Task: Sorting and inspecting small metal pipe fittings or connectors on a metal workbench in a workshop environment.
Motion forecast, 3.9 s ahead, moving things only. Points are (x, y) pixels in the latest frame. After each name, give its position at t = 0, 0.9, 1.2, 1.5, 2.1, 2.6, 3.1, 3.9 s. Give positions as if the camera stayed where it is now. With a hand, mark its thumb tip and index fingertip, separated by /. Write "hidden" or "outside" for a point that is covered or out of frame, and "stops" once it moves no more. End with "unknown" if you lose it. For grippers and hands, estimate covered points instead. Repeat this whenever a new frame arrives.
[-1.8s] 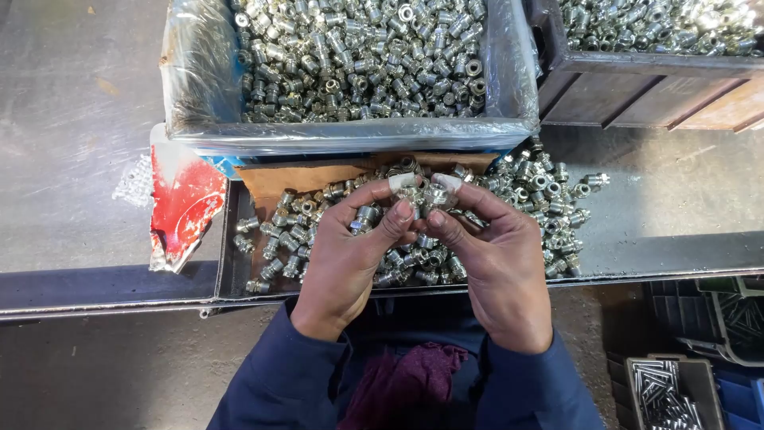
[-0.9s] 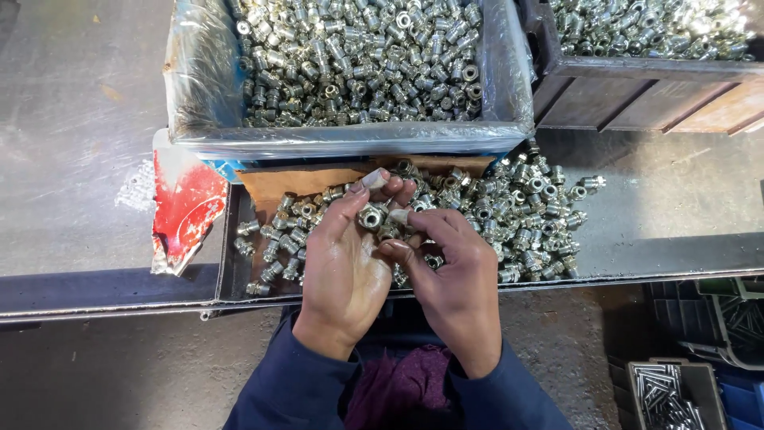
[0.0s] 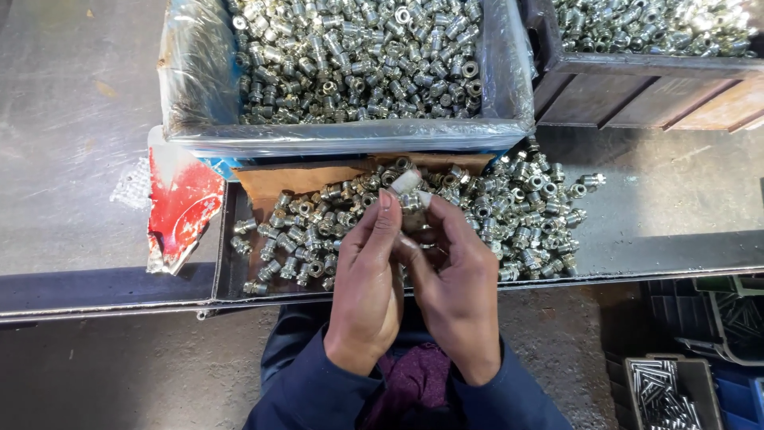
silver metal fitting: (414, 201) (435, 207) (432, 207) (435, 208) (432, 208) (433, 208) (433, 207) (424, 224)
left hand: (391, 205)/(414, 179) (419, 223)/(403, 222) (415, 229)/(405, 187) (405, 224)/(406, 187) (409, 226)/(410, 189) (401, 220)/(405, 183) (408, 224)/(409, 190) (405, 194)/(413, 146)
right hand: (396, 239)/(411, 195) (428, 227)/(435, 193) (423, 231)/(437, 196) (429, 230)/(441, 199) (422, 232)/(431, 193) (438, 225)/(441, 189) (425, 231)/(433, 192) (415, 238)/(417, 204)

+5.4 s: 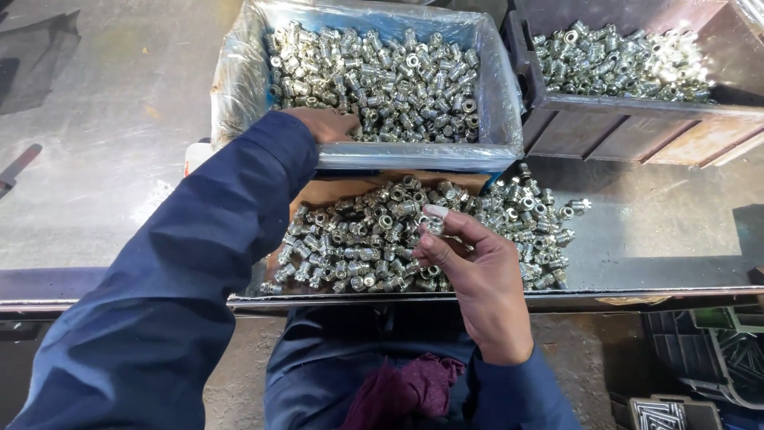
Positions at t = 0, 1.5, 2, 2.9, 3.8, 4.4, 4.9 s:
silver metal fitting: hidden hidden hidden (397, 219) (399, 223) (404, 220) (413, 219)
left hand: (358, 147)/(359, 131) (395, 131)/(372, 135) (425, 133)/(405, 153) (407, 227)/(410, 216) (416, 237)/(406, 209) (414, 237)/(402, 211) (407, 226)/(402, 207)
right hand: (424, 241)/(428, 215) (436, 235)/(432, 214) (439, 218)/(444, 177) (421, 223)/(429, 196) (416, 245)/(431, 205) (421, 238)/(424, 209) (438, 232)/(440, 202)

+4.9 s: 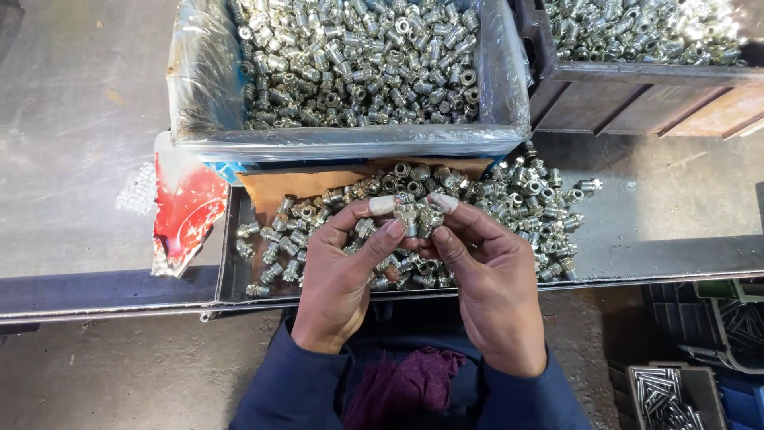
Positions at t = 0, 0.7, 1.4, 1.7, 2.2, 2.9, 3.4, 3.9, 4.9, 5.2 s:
silver metal fitting: hidden hidden (374, 209) (386, 212) (392, 220) (395, 206) (397, 208) (398, 207) (390, 192) hidden
silver metal fitting: hidden hidden (397, 223) (394, 232) (420, 221) (420, 204) (420, 208) (421, 208) (411, 191) hidden
silver metal fitting: hidden hidden hidden hidden (353, 245) (354, 234) (353, 230) hidden hidden (362, 219)
left hand: (400, 227)/(394, 203) (391, 217)/(392, 204) (379, 208)/(389, 185) (375, 205)/(387, 188) (409, 234)/(398, 206) (404, 225)/(394, 191) (393, 214)/(393, 187) (396, 218)/(399, 186) (373, 185)/(381, 174) (335, 186)/(365, 175)
right hand: (435, 233)/(436, 197) (433, 228)/(431, 196) (395, 240)/(405, 209) (384, 247)/(400, 212) (418, 241)/(426, 203) (414, 228)/(423, 194) (426, 222)/(425, 188) (421, 226)/(426, 190) (425, 203)/(425, 178) (372, 255)/(385, 213)

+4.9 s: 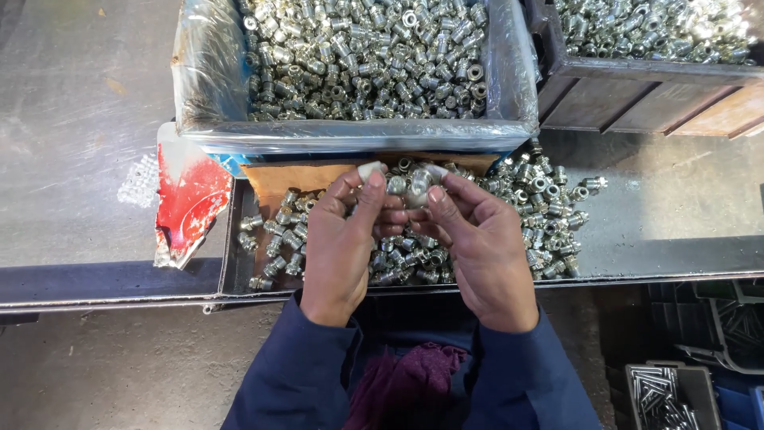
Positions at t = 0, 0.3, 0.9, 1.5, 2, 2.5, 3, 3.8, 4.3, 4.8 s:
silver metal fitting: hidden (368, 214) (400, 218) (408, 215) (405, 209) (403, 208) (404, 211) hidden hidden hidden
silver metal fitting: hidden (388, 227) (423, 218) (432, 209) (428, 208) (426, 208) (425, 213) hidden hidden hidden
left hand: (380, 179)/(388, 169) (342, 180)/(371, 169) (414, 217)/(412, 192) (416, 230)/(408, 197) (396, 215)/(402, 183) (407, 225)/(407, 194) (395, 218)/(397, 186) (392, 136)/(387, 116) (359, 131)/(369, 74) (351, 131)/(352, 74)
right hand: (432, 198)/(431, 173) (378, 250)/(391, 207) (407, 234)/(416, 199) (425, 228)/(438, 196) (432, 223)/(437, 190) (427, 232)/(435, 193) (434, 227)/(434, 189) (460, 192)/(456, 163) (472, 225)/(467, 208) (467, 226)/(462, 210)

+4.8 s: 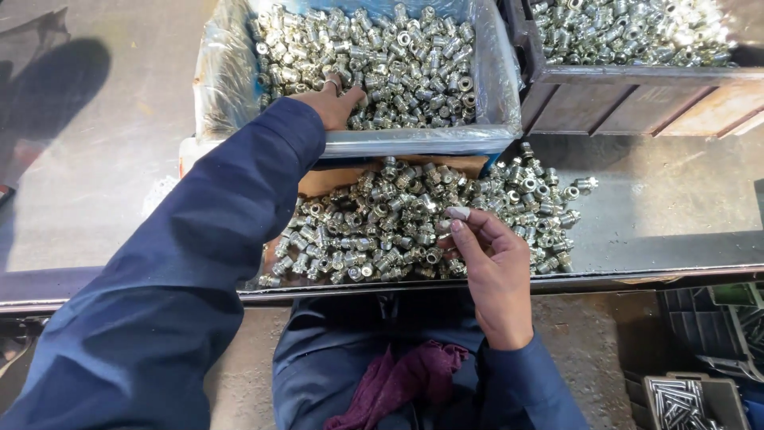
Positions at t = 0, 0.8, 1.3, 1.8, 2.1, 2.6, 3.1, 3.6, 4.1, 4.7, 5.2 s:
silver metal fitting: hidden hidden hidden hidden hidden (397, 210) (408, 218) (405, 206) (407, 206) (410, 211) (414, 210)
silver metal fitting: hidden hidden hidden hidden (405, 210) (423, 208) (430, 214) (426, 208) (429, 207) (428, 213) (433, 216)
left hand: (355, 144)/(355, 92) (348, 146)/(355, 131) (346, 85)/(326, 58) (314, 61)/(328, 81) (394, 163)/(395, 183) (412, 218)/(404, 207) (423, 240)/(414, 211) (404, 221)/(404, 192) (405, 217)/(406, 190) (408, 219)/(406, 212) (408, 214)/(415, 192)
right hand: (457, 224)/(452, 209) (479, 229)/(475, 212) (459, 218)/(453, 202) (433, 212)/(425, 199) (400, 225)/(403, 208) (421, 226)/(428, 196) (423, 230)/(436, 204) (427, 227)/(432, 196) (433, 223)/(433, 198) (426, 231)/(430, 202) (426, 233)/(428, 206)

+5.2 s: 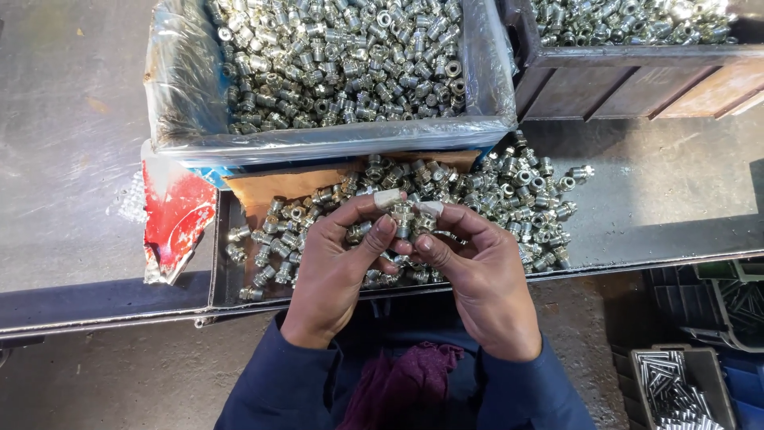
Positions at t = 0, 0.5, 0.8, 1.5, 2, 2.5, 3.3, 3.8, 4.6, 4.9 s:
silver metal fitting: (402, 217) (391, 190) hidden hidden hidden hidden hidden hidden hidden hidden
silver metal fitting: (424, 222) (414, 190) hidden hidden hidden hidden hidden hidden hidden hidden
silver metal fitting: (359, 229) (364, 209) (366, 198) (388, 215) (402, 222) (407, 218) (404, 217) (406, 219) (412, 178) hidden
silver metal fitting: hidden hidden (385, 223) (414, 222) (428, 221) (432, 214) (430, 213) (432, 216) (441, 173) hidden
left hand: (396, 223)/(403, 196) (378, 184)/(383, 168) (372, 198)/(373, 176) (404, 228)/(399, 199) (418, 248)/(405, 206) (404, 233)/(404, 193) (396, 230)/(402, 189) (398, 230)/(402, 191) (402, 179)/(401, 151) (375, 104)/(356, 68)
right hand: (417, 243)/(418, 211) (424, 202)/(424, 180) (376, 249)/(391, 200) (401, 237)/(415, 215) (417, 242)/(428, 201) (428, 236)/(433, 195) (434, 232)/(435, 194) (433, 234)/(437, 198) (457, 192)/(449, 170) (475, 204)/(469, 178)

